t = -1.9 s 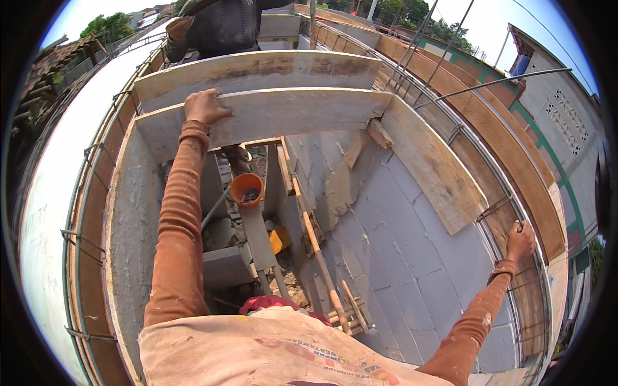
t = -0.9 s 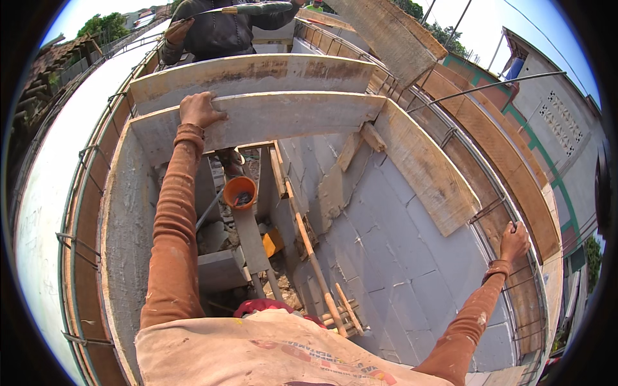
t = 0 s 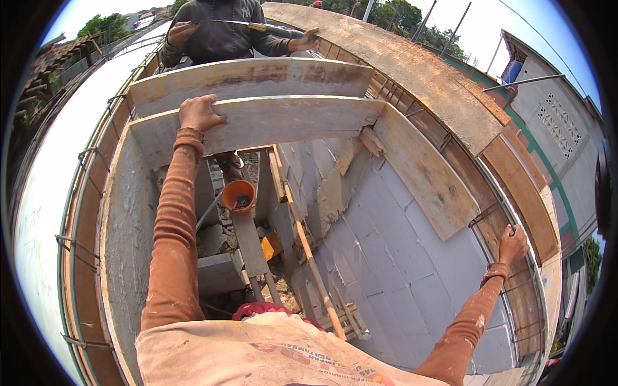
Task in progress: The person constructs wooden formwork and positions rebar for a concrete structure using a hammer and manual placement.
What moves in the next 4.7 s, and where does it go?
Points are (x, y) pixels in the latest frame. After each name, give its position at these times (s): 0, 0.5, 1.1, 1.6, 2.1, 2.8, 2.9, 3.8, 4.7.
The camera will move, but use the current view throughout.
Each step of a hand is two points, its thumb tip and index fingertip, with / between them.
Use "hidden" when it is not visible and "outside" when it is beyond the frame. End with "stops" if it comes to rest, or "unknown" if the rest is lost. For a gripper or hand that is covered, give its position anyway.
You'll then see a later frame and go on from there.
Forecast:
long wooden plank with split end: (406, 64) (406, 64) (406, 64) (406, 64) (386, 87) (399, 116) (406, 117) (424, 134) (425, 139)
right hand: (511, 227)/(515, 229) (511, 227)/(516, 229) (511, 228)/(514, 230) (510, 228)/(514, 230) (476, 161)/(471, 160) (517, 251)/(514, 242) (521, 262)/(519, 252) (524, 312)/(526, 303) (531, 303)/(530, 293)

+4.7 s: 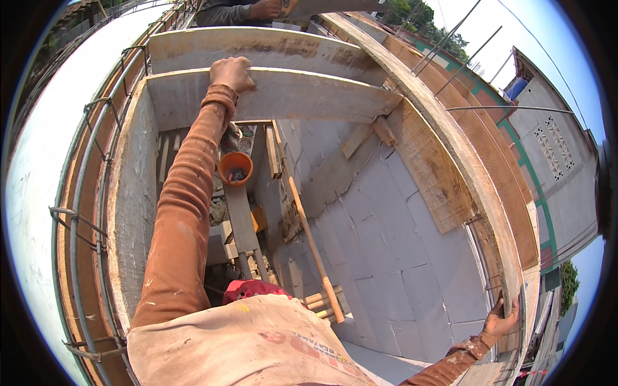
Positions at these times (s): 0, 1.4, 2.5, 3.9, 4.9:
long wooden plank with split end: (456, 141) (454, 124) (457, 129) (454, 126) (458, 135)
right hand: (516, 301)/(515, 292) (532, 276)/(531, 269) (525, 280)/(523, 273) (522, 283)/(521, 276) (520, 292)/(518, 286)

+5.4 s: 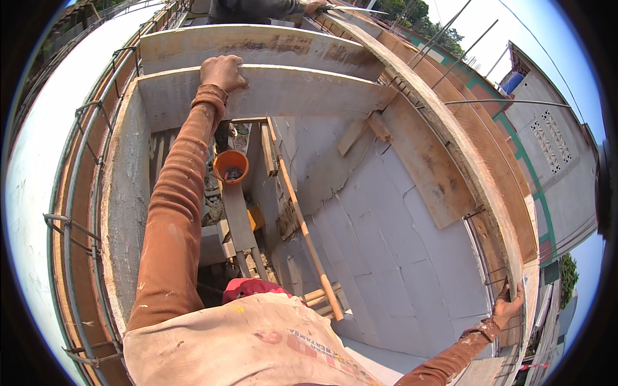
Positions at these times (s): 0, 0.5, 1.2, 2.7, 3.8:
long wooden plank with split end: (454, 130) (454, 127) (452, 131) (464, 140) (466, 148)
left hand: (243, 86)/(239, 66) (243, 84)/(239, 64) (267, 36)/(251, 43) (275, 35)/(264, 38) (285, 57)/(281, 55)

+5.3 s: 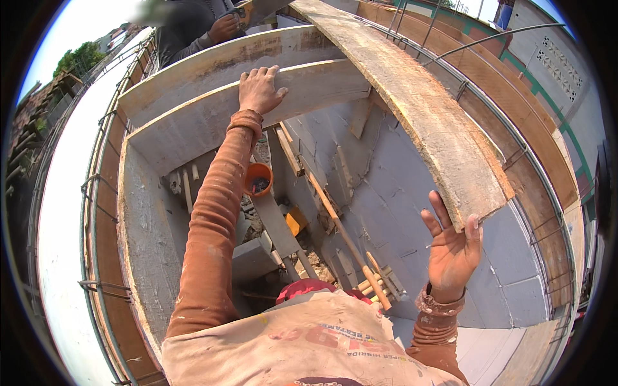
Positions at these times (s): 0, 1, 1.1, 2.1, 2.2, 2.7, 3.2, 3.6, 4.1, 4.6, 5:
long wooden plank with split end: (410, 92) (438, 108) stops
left hand: (284, 88)/(274, 66) (218, 73)/(210, 59) (166, 87)/(155, 78) (132, 214)/(110, 189) (134, 220)/(111, 194) (136, 221)/(114, 198) (136, 213)/(117, 196) (137, 213)/(116, 196) (137, 213)/(114, 194) (128, 214)/(111, 197) (132, 216)/(111, 195)
right hand: (477, 217)/(465, 189) (550, 214)/(553, 205) (558, 198)/(561, 194) (550, 196)/(550, 203) (550, 196)/(550, 203) (549, 191)/(551, 191) (547, 191)/(550, 190) (548, 191)/(551, 191) (549, 191)/(551, 190) (549, 194)/(550, 197) (549, 193)/(550, 196)

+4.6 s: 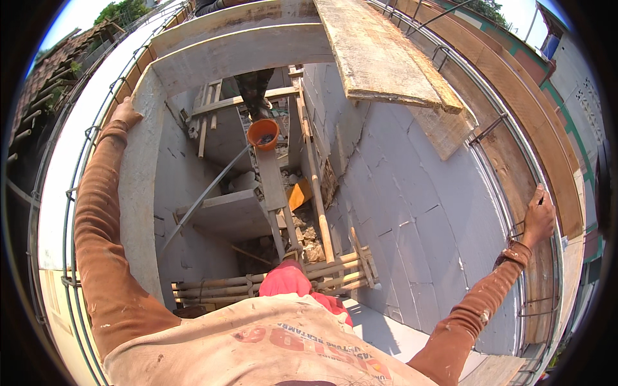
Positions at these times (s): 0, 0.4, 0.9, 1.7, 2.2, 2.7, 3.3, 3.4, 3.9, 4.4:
long wooden plank with split end: (377, 48) (377, 48) (377, 48) (377, 48) (377, 48) (377, 48) (350, 10) (348, 10) (358, 20) (349, 20)
left hand: (136, 115)/(129, 102) (138, 116)/(129, 100) (140, 113)/(131, 102) (137, 114)/(131, 102) (135, 115)/(131, 104) (283, 11)/(283, 0) (439, 99)/(414, 83) (436, 99)/(414, 83) (328, 78)/(341, 38) (321, 72)/(338, 41)

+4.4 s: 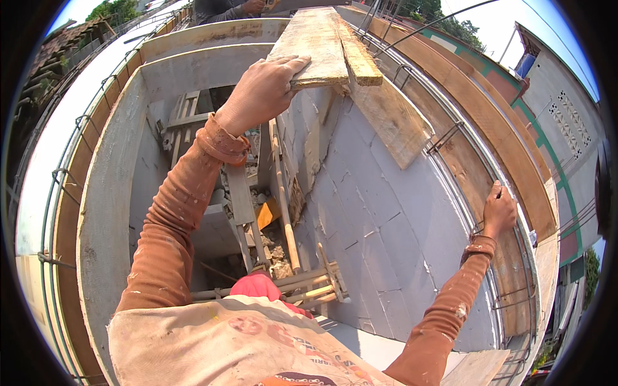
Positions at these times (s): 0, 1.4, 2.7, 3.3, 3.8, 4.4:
long wooden plank with split end: (319, 41) (327, 38) (330, 39) (331, 39) (331, 40) (342, 43)
left hand: (289, 84)/(306, 59) (297, 81)/(298, 51) (298, 83)/(303, 56) (292, 84)/(302, 57) (291, 84)/(302, 58) (285, 81)/(289, 58)

